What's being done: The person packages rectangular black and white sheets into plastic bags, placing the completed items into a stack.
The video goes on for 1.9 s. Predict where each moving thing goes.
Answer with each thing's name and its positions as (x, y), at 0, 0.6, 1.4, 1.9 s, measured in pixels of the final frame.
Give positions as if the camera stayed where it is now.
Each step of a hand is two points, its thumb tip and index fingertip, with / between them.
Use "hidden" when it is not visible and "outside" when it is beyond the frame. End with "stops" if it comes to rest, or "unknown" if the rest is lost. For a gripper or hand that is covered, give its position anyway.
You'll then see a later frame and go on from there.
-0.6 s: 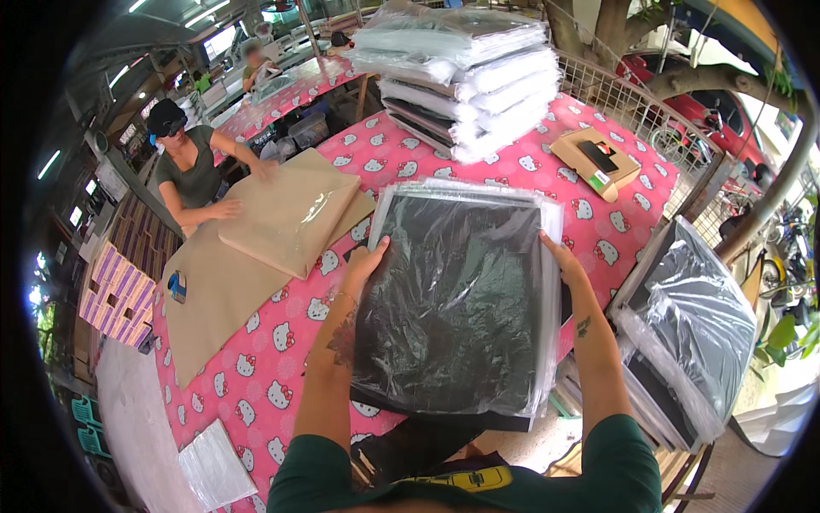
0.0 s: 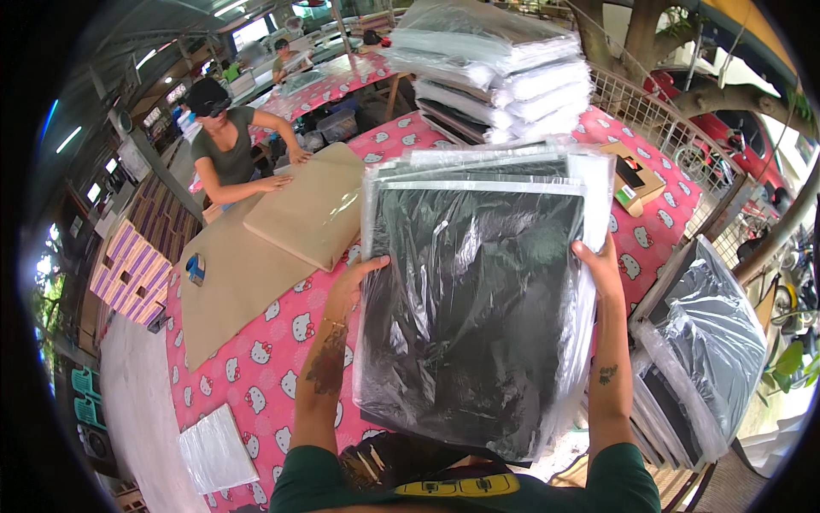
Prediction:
bundle of plastic-bagged black sheets: (477, 301) (238, 386) (215, 468) (217, 491)
left hand: (386, 259)/(389, 255) (192, 415)/(177, 382) (141, 413)/(154, 381) (101, 388)/(111, 361)
right hand: (573, 243)/(593, 216) (417, 463)/(475, 355) (200, 467)/(205, 383) (204, 499)/(198, 427)

